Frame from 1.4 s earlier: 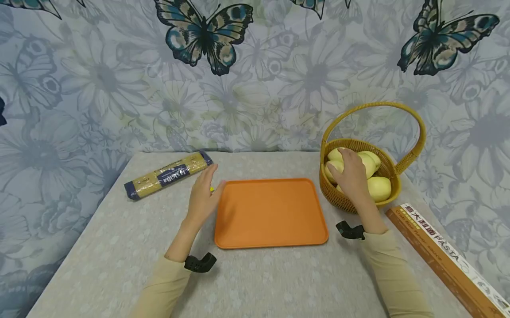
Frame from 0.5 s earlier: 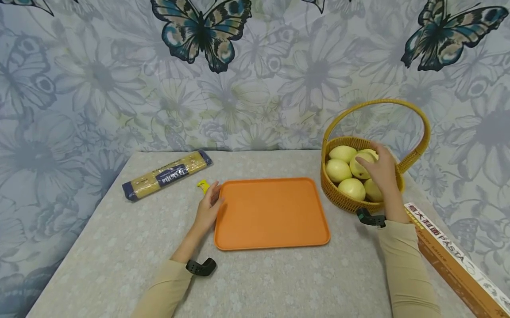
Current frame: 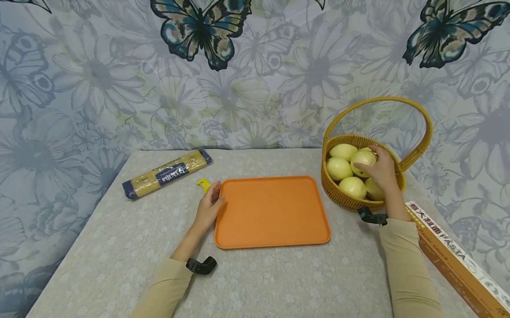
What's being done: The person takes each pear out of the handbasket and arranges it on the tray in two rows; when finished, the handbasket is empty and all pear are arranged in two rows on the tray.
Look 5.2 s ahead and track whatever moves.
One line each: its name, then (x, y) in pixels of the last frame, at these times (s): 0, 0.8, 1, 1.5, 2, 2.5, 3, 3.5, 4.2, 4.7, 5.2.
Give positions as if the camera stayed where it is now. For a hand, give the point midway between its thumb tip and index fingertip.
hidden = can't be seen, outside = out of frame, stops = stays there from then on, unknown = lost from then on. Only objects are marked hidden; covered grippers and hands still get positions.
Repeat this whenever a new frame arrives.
pale yellow pear: (363, 164) (365, 163) (363, 159) (350, 153) (306, 162) (264, 174) (248, 187) (246, 188) (247, 192) (245, 193) (243, 192)
right hand: (355, 154) (355, 153) (355, 149) (342, 144) (296, 156) (253, 170) (236, 183) (234, 186) (236, 189) (234, 191) (237, 182)

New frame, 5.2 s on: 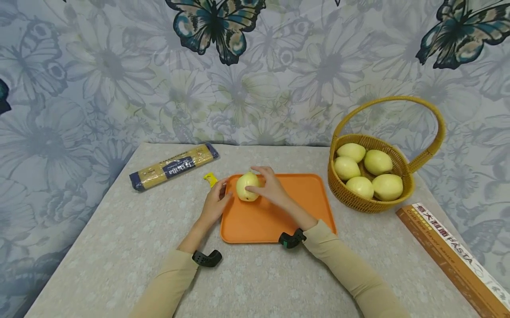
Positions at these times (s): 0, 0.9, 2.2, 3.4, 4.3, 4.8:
pale yellow pear: (347, 169) (347, 169) (346, 169) (347, 169) (361, 152) (349, 151)
right hand: (242, 177) (344, 145) (338, 161) (336, 165) (353, 146) (341, 145)

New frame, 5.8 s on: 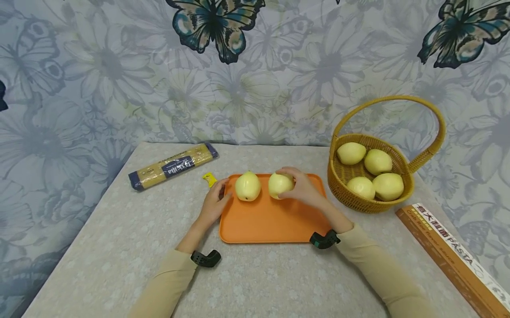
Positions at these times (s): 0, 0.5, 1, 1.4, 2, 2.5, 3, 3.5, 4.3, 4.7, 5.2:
right hand: (270, 184) (269, 185) (269, 186) (269, 187) (269, 187) (280, 175) (337, 162) (362, 166) (349, 179) (349, 178) (350, 174)

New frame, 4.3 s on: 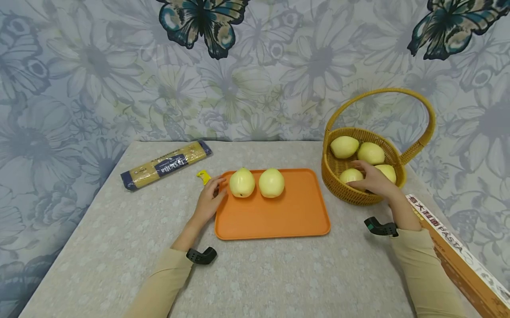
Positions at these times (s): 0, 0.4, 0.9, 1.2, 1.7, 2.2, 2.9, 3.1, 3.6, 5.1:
pale yellow pear: (352, 180) (352, 180) (352, 177) (352, 169) (347, 163) (319, 166) (304, 180) stops
right hand: (342, 172) (342, 172) (343, 167) (347, 158) (344, 152) (314, 157) (296, 173) (294, 176) (290, 178) (302, 164)

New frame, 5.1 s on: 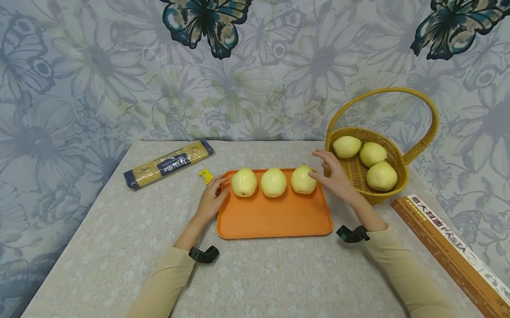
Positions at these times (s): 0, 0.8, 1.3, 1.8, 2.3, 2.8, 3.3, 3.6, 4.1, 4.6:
pale yellow pear: (382, 177) (382, 177) (382, 177) (381, 176) (377, 176) (375, 176) (378, 168) (380, 164) (377, 158) (300, 175)
right hand: (305, 163) (387, 149) (380, 155) (375, 161) (366, 170) (364, 170) (370, 161) (375, 157) (371, 153) (293, 173)

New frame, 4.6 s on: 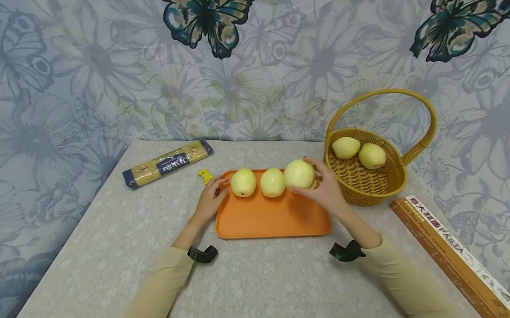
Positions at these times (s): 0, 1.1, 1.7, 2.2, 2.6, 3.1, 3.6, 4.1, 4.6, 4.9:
pale yellow pear: (300, 176) (243, 217) stops
right hand: (292, 173) (231, 218) (230, 219) (230, 217) (253, 183) (342, 124) (362, 121) (365, 127) (363, 136) (363, 140)

